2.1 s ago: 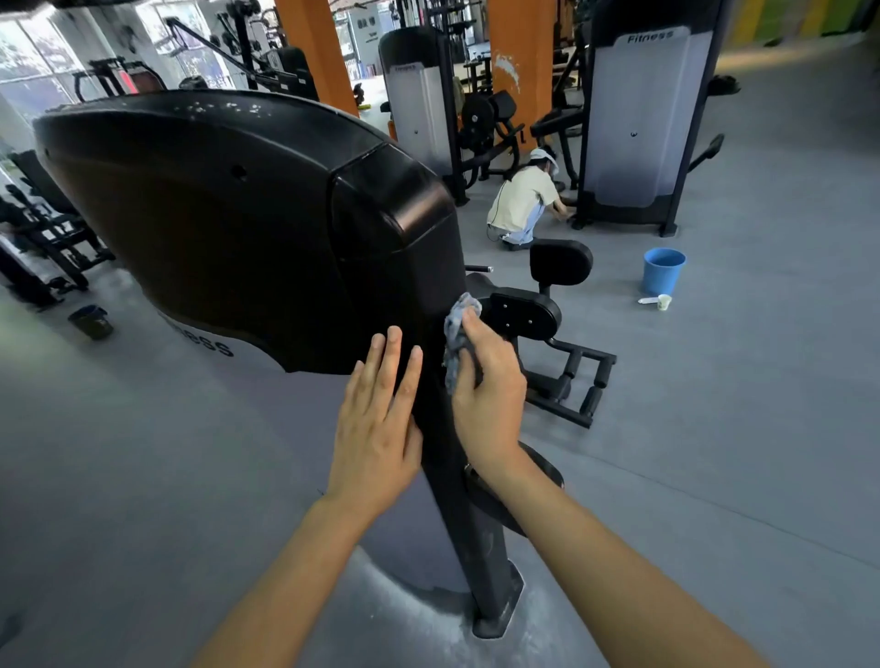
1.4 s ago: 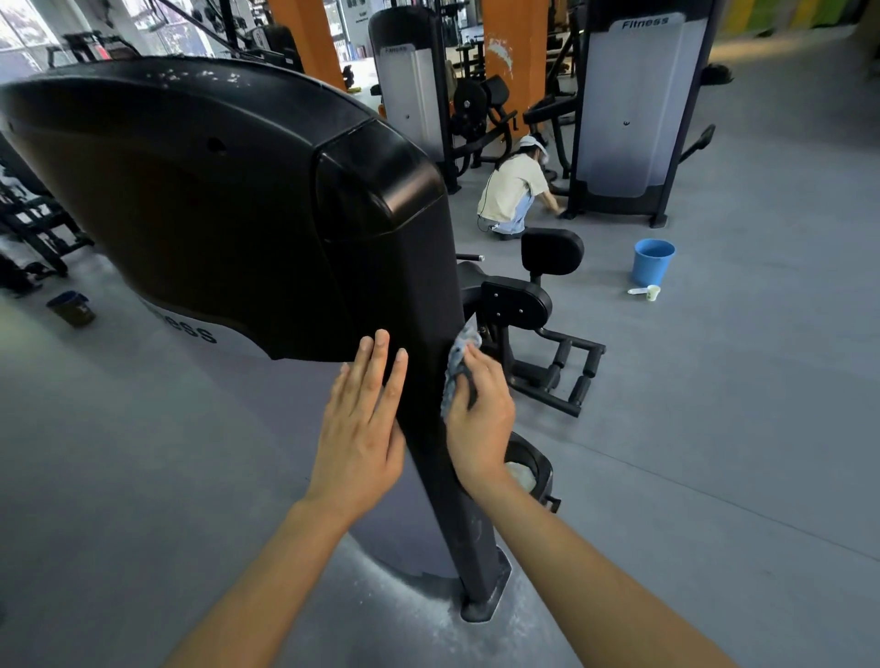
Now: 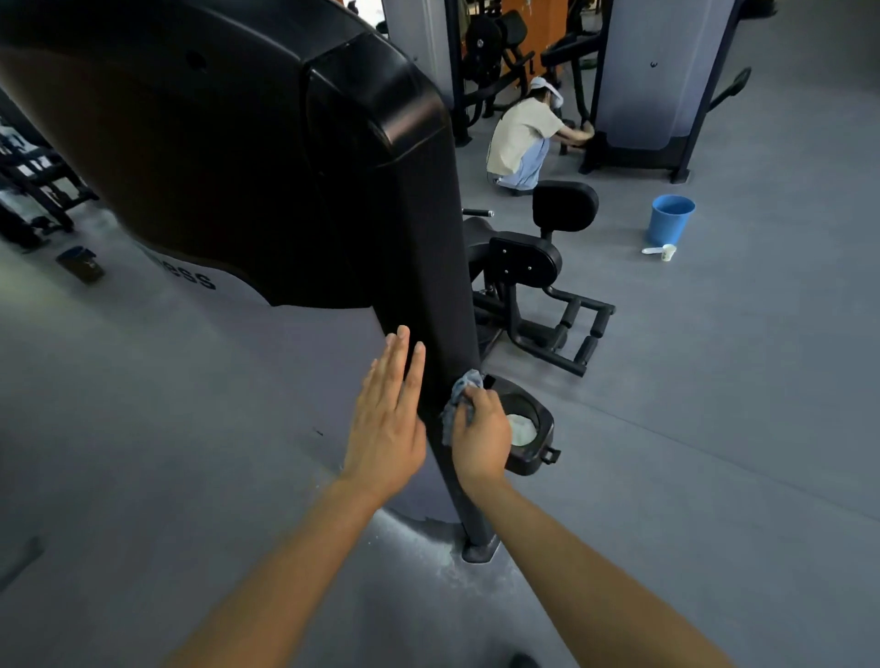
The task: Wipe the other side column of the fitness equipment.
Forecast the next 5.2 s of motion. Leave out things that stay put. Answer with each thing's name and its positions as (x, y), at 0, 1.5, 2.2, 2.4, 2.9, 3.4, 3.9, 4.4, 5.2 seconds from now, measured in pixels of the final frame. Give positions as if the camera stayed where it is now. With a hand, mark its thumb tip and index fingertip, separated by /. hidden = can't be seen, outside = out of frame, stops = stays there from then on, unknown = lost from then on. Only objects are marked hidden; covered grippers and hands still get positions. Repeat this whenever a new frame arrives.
blue-grey cleaning cloth: (461, 398) (473, 378) (447, 381) (446, 407) (430, 418) (451, 460) (438, 449) (441, 452) (449, 474)
left hand: (404, 413)/(410, 343) (396, 426)/(416, 368) (378, 436)/(388, 383) (396, 454)/(402, 407) (428, 463)/(418, 439) (435, 481)/(425, 467) (434, 485)/(427, 475) (434, 489)/(425, 479) (444, 507)/(427, 487)
right hand: (465, 402)/(464, 389) (489, 378)/(486, 366) (460, 380)/(461, 362) (456, 416)/(452, 399) (447, 437)/(435, 423) (468, 471)/(455, 464) (455, 460)/(442, 450) (458, 460)/(445, 454) (461, 482)/(449, 471)

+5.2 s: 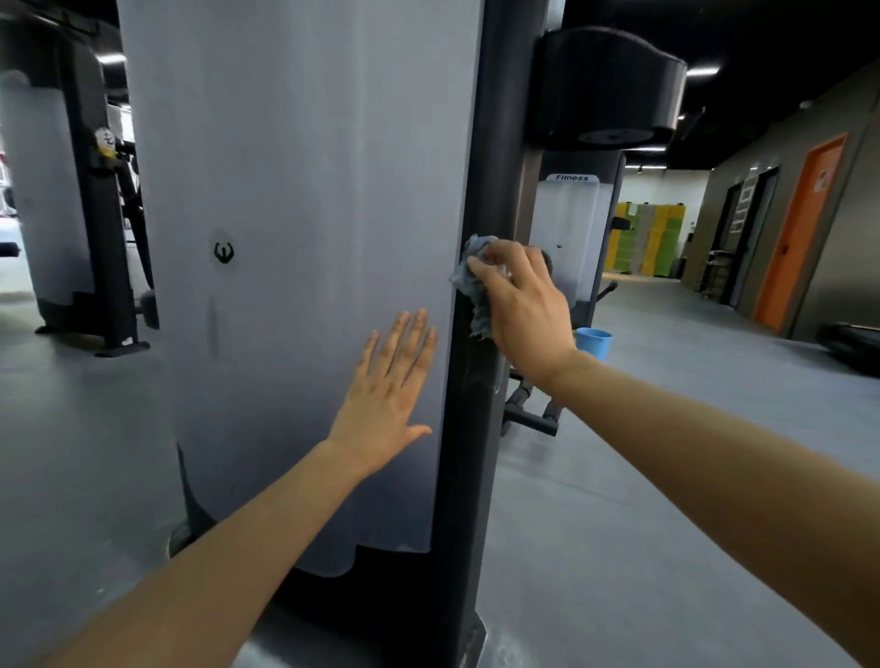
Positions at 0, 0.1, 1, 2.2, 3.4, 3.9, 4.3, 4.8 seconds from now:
blue-grey cleaning cloth: (476, 280) (474, 303) (441, 453) (442, 518) outside outside (446, 602) outside
left hand: (430, 433)/(424, 328) (428, 434)/(423, 335) (416, 489)/(417, 404) (393, 566)/(400, 501) (400, 657)/(403, 583) (406, 660)/(409, 584) (408, 648)/(408, 564) (417, 632)/(419, 557)
right hand: (490, 314)/(483, 260) (486, 338)/(480, 291) (461, 468)/(449, 446) (459, 522)/(451, 503) outside/(425, 666) outside (465, 602)/(451, 591) outside/(436, 662)

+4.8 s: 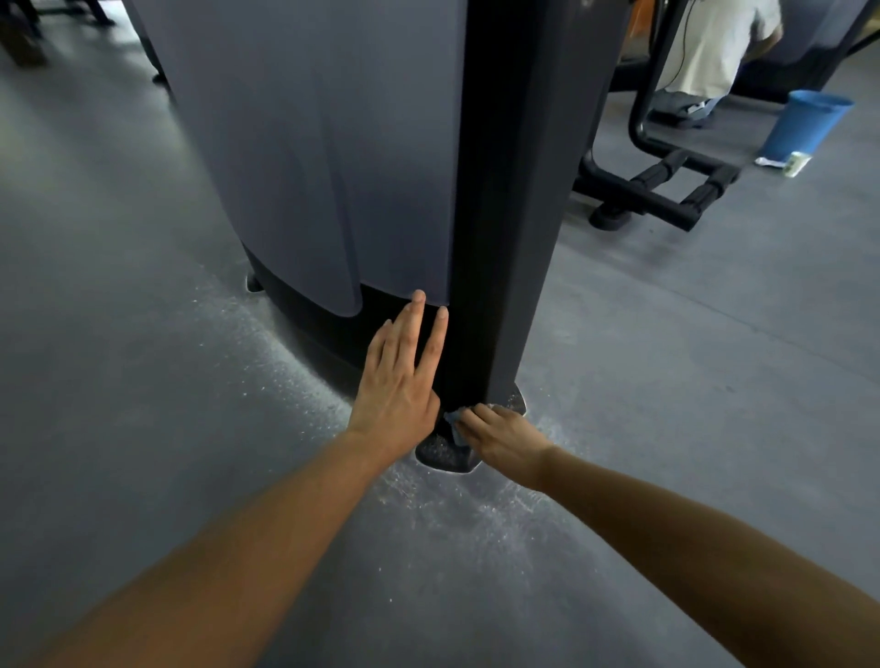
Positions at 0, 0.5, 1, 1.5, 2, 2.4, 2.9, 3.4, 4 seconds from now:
blue-grey cleaning cloth: (458, 424) (499, 253) (530, 186) (527, 78) outside outside outside hidden hidden
left hand: (426, 385)/(433, 308) (431, 313)/(446, 199) (482, 208)/outside (470, 124)/outside (457, 36)/outside outside outside outside outside
right hand: (488, 447)/(456, 418) (534, 266)/(507, 240) (574, 202)/(527, 160) (573, 113)/(531, 56) outside outside outside unknown

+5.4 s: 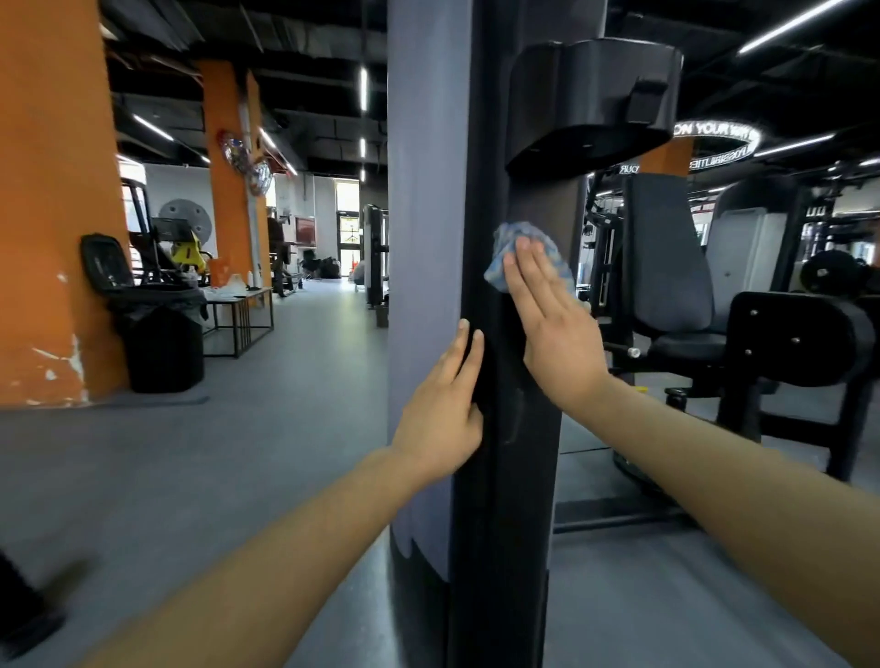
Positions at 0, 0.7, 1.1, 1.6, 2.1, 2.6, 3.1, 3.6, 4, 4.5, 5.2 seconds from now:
blue-grey cleaning cloth: (523, 255) (519, 289) (512, 323) (509, 414) (509, 385) (508, 383) (502, 423) (490, 532) (501, 469) (492, 638) outside
left hand: (470, 400)/(477, 327) (469, 438)/(468, 362) (471, 440)/(462, 365) (461, 448)/(458, 375) (461, 459)/(458, 382) (461, 480)/(457, 399) (456, 499)/(459, 415) (458, 525)/(459, 440) (449, 570)/(457, 483) (446, 660)/(455, 577) outside/(444, 638)
right hand: (552, 320)/(519, 255) (544, 345)/(511, 289) (560, 357)/(511, 320) (557, 469)/(513, 411) (536, 433)/(517, 384) (539, 433)/(509, 381) (541, 474)/(505, 422) (535, 585)/(492, 531) (533, 501)/(507, 463) (519, 664)/(495, 625) outside

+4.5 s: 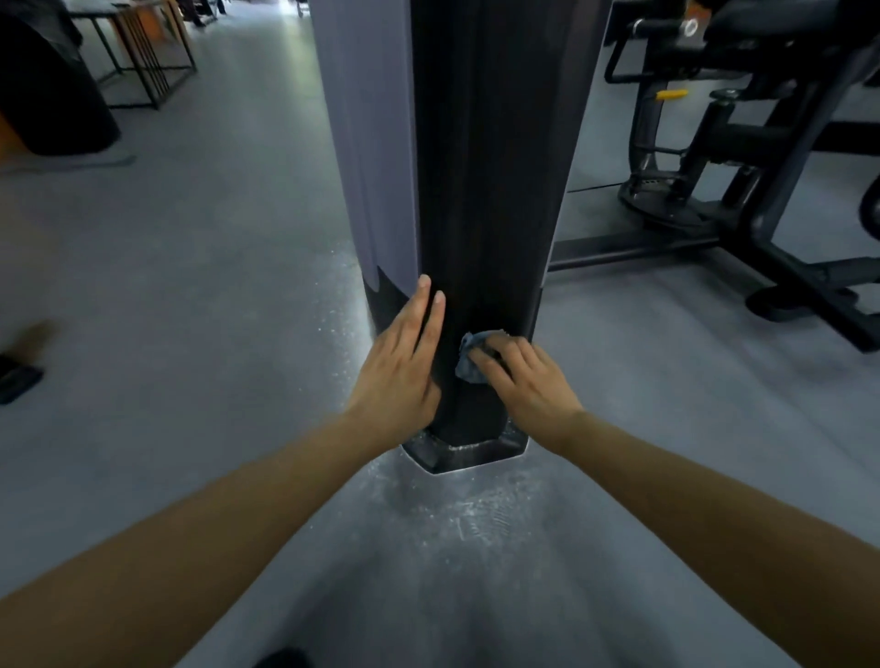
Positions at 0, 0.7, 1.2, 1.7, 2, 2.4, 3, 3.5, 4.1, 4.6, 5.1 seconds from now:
blue-grey cleaning cloth: (477, 355) (470, 416) (467, 426) (432, 446) (406, 422) (435, 450) (431, 448) (423, 449) (491, 448) (473, 453) (501, 446)
left hand: (425, 376)/(432, 298) (425, 430)/(425, 360) (429, 454)/(428, 386) (414, 506)/(394, 438) (400, 525)/(381, 447) (401, 528)/(393, 457) (401, 533)/(395, 457) (399, 498)/(394, 459) (447, 495)/(438, 440) (446, 493)/(438, 439) (454, 503)/(439, 440)
right hand: (505, 376)/(481, 343) (494, 435)/(475, 406) (487, 452)/(474, 417) (442, 493)/(435, 442) (414, 461)/(400, 419) (450, 488)/(428, 450) (453, 480)/(427, 444) (440, 481)/(424, 446) (498, 464)/(495, 450) (485, 459)/(479, 448) (510, 445)/(511, 438)

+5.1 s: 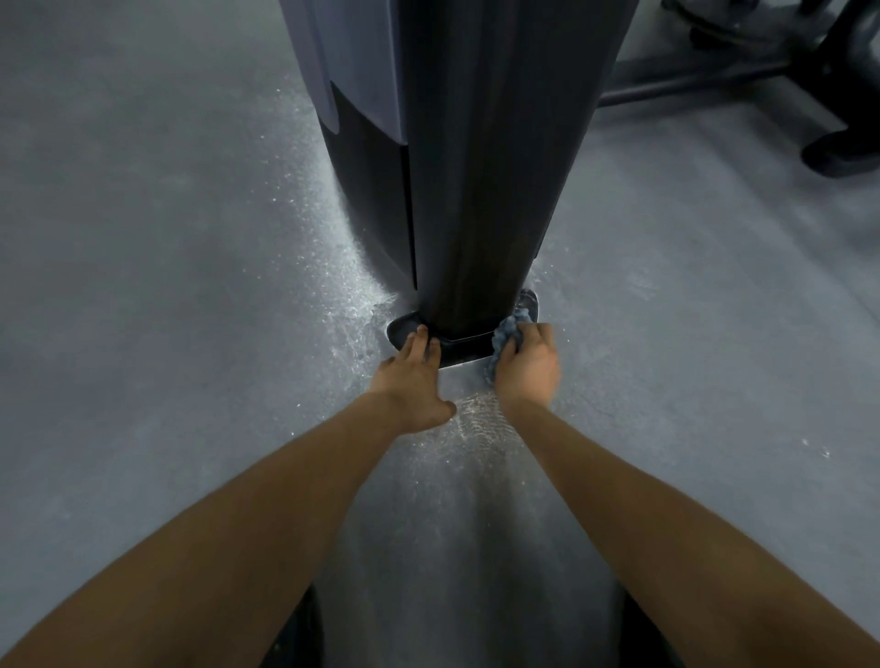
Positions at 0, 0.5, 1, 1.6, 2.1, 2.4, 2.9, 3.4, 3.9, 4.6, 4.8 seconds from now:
blue-grey cleaning cloth: (506, 337) (491, 355) (465, 363) (494, 320) (751, 49) outside hidden hidden hidden hidden hidden
left hand: (453, 403)/(433, 333) (449, 403)/(435, 332) (440, 404)/(434, 332) (455, 374)/(442, 306) (670, 29)/outside unknown
right hand: (517, 336)/(517, 327) (509, 346)/(505, 338) (469, 366)/(468, 336) (513, 295)/(504, 289) outside unknown

